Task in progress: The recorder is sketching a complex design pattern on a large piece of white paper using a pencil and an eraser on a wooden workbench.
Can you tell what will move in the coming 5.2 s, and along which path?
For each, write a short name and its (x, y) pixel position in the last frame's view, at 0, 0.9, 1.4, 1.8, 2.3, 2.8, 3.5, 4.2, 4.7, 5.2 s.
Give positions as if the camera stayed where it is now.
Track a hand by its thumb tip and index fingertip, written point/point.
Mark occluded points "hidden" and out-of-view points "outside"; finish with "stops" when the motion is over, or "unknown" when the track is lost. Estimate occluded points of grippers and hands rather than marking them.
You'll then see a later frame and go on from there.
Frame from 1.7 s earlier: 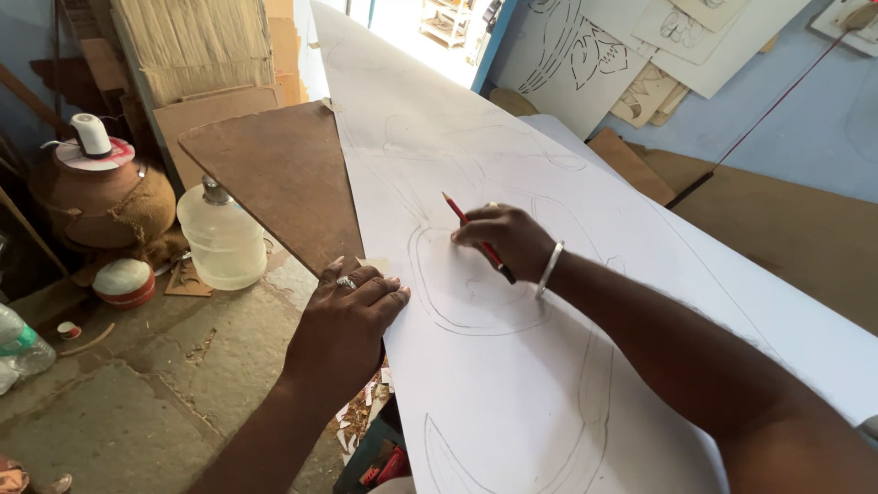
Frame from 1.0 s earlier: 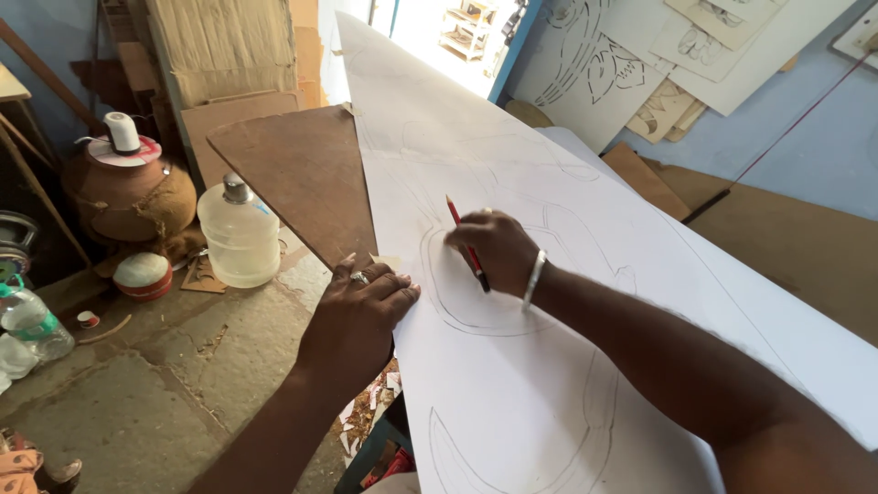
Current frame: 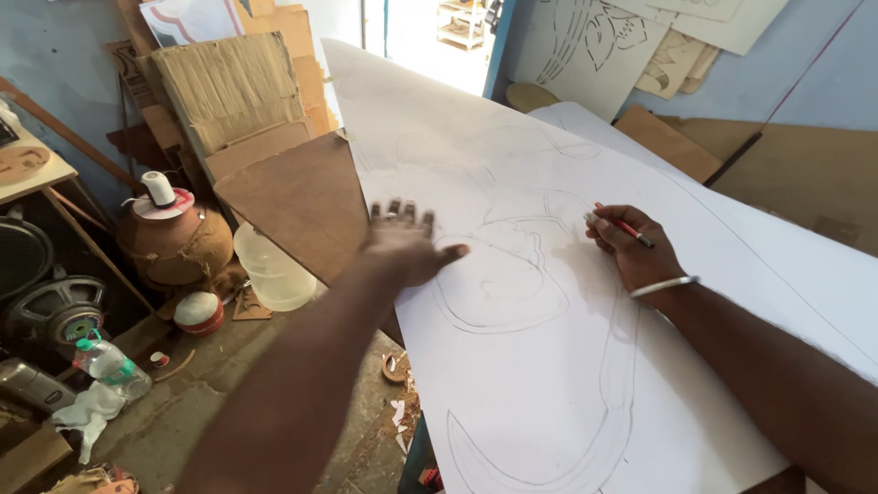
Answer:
red pencil with black end: (624, 226) (627, 223) (624, 233) (632, 239) (600, 284) (670, 275) (667, 259) (624, 247) stops
small white eraser: (591, 218) (593, 215) (589, 227) (594, 237) (571, 296) hidden hidden hidden hidden hidden
left hand: (465, 246)/(429, 207) (704, 486)/(718, 448) (614, 425)/(590, 345) (625, 391)/(622, 358) (573, 289)/(558, 289) (476, 240)/(466, 246) (551, 187)/(552, 182) (572, 198)/(575, 183) stops
right hand: (598, 222)/(592, 219) (604, 216)/(596, 212) (604, 230)/(595, 225) (611, 241)/(606, 234) (579, 310)/(581, 292) (651, 276)/(634, 269) (650, 256)/(638, 252) (594, 249)/(586, 249) stops

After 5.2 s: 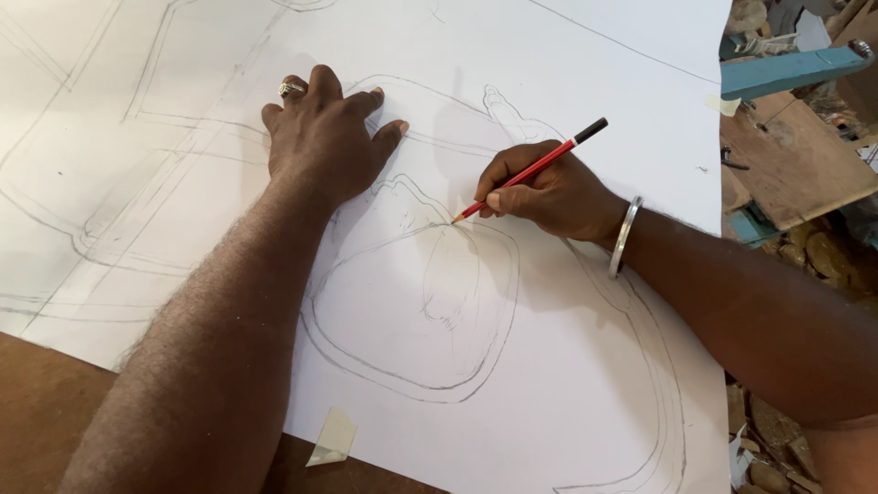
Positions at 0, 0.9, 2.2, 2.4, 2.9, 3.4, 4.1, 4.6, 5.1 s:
red pencil with black end: (530, 170) (531, 173) (558, 176) (563, 178) (580, 185) (594, 198) (606, 219) (609, 238) (610, 253)
right hand: (496, 199)/(484, 202) (495, 203)/(483, 206) (531, 208)/(512, 215) (535, 212)/(518, 215) (552, 214)/(533, 218) (566, 227)/(544, 228) (574, 248)/(555, 249) (573, 264)/(557, 264) (570, 279)/(557, 282)

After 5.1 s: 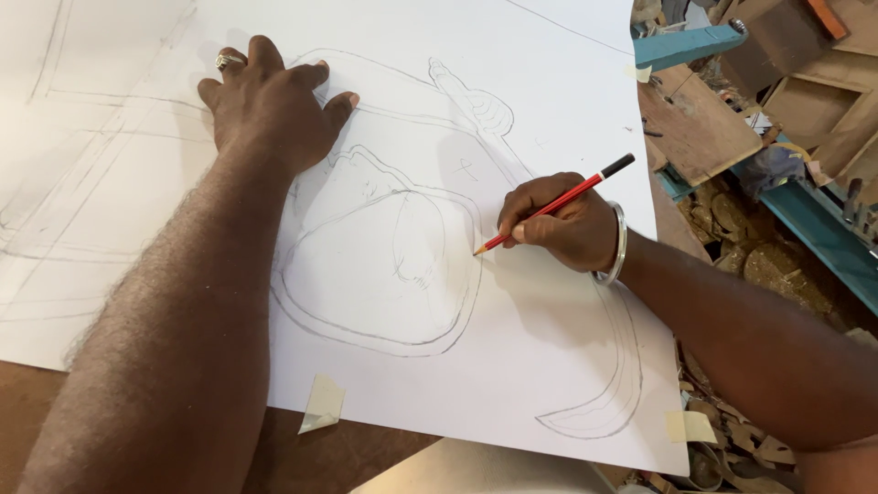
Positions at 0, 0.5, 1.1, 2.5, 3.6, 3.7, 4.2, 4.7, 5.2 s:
red pencil with black end: (554, 204) (552, 223) (548, 251) (549, 252) (560, 204) (562, 200) (560, 187) (556, 175) (547, 167)
right hand: (521, 232)/(509, 236) (521, 252)/(507, 256) (513, 283)/(503, 285) (512, 281)/(503, 282) (526, 226)/(510, 231) (528, 223)/(510, 226) (525, 209)/(508, 212) (522, 198)/(505, 200) (514, 190)/(498, 192)

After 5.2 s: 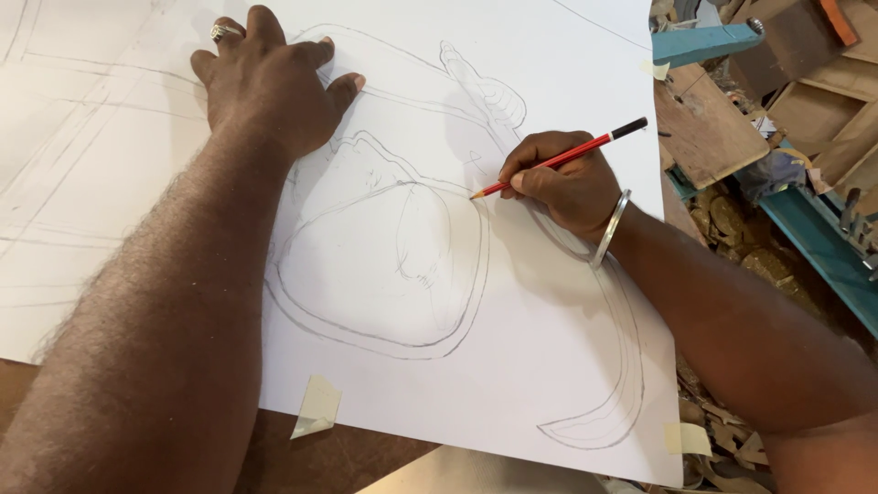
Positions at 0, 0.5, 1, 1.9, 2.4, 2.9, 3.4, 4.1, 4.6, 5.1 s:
red pencil with black end: (558, 159) (542, 154) (515, 145) (486, 138) (492, 141) (490, 143) (499, 147) (512, 157) (520, 170) (527, 183)
right hand: (524, 182)/(507, 183) (508, 176)/(491, 179) (484, 170)/(467, 173) (458, 166)/(441, 169) (459, 166)/(444, 169) (459, 168)/(443, 171) (469, 172)/(453, 175) (481, 180)/(464, 184) (489, 193)/(470, 198) (493, 207)/(477, 211)

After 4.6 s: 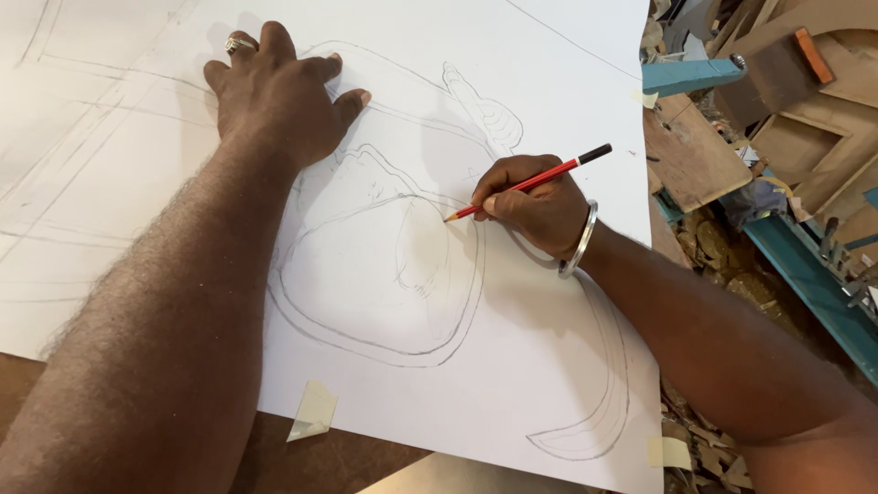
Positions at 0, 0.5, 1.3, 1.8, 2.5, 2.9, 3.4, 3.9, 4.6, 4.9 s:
red pencil with black end: (528, 184) (533, 197) (536, 221) (535, 246) (527, 287) (525, 305) (526, 304) (531, 285) (534, 247) (533, 229)
left hand: (362, 102)/(332, 65) (361, 102)/(331, 66) (357, 105)/(326, 72) (352, 107)/(321, 75) (349, 107)/(317, 81) stops
right hand: (497, 205)/(478, 208) (500, 218)/(484, 221) (503, 242)/(487, 246) (504, 269)/(486, 272) (492, 310)/(481, 311) (488, 332)/(480, 334) (489, 329)/(480, 332) (497, 309)/(481, 311) (498, 266)/(486, 269) (496, 248)/(484, 250)

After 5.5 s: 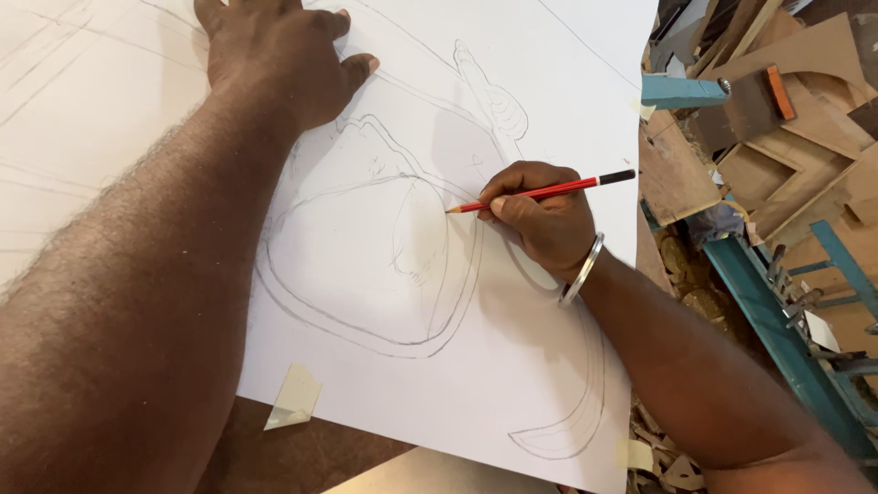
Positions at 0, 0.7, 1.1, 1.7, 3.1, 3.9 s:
red pencil with black end: (539, 192) (516, 161) (502, 157) (503, 162) (477, 207) (479, 222)
right hand: (502, 204)/(487, 203) (479, 172)/(464, 173) (467, 169)/(451, 168) (468, 175)/(451, 173) (438, 226)/(424, 227) (444, 251)/(436, 253)

